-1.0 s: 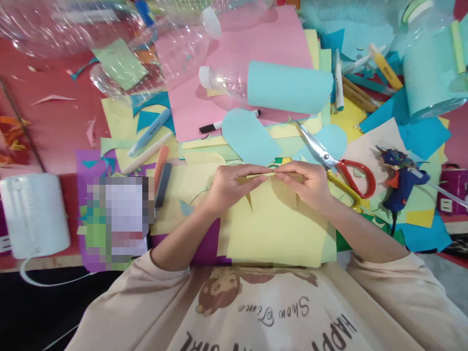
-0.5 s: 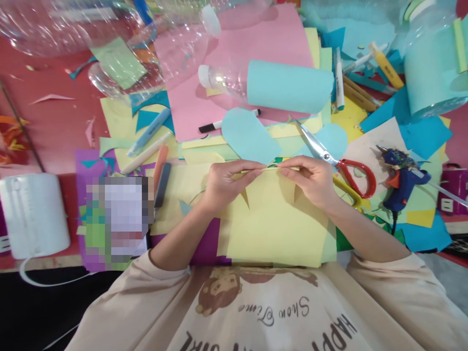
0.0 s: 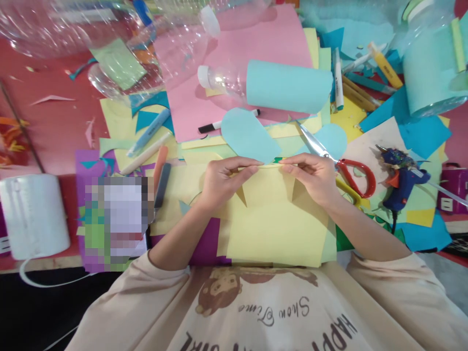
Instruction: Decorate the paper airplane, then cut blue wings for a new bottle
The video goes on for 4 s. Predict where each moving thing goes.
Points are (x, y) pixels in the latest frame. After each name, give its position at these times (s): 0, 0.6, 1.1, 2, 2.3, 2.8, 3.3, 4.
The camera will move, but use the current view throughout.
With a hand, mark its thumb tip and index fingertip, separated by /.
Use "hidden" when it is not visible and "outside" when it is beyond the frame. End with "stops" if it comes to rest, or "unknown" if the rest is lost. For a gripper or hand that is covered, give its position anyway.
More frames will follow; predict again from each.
left hand: (257, 166)/(260, 165) (267, 178)/(267, 177) (266, 175)/(266, 175) (251, 158)/(250, 157) (248, 156)/(248, 157) (260, 167)/(259, 163) (257, 167)/(261, 164) (264, 170)/(266, 170)
right hand: (281, 168)/(281, 165) (274, 178)/(271, 177) (276, 176)/(274, 177) (293, 157)/(289, 157) (292, 158)/(287, 156) (284, 164)/(284, 164) (282, 166)/(281, 163) (276, 173)/(274, 171)

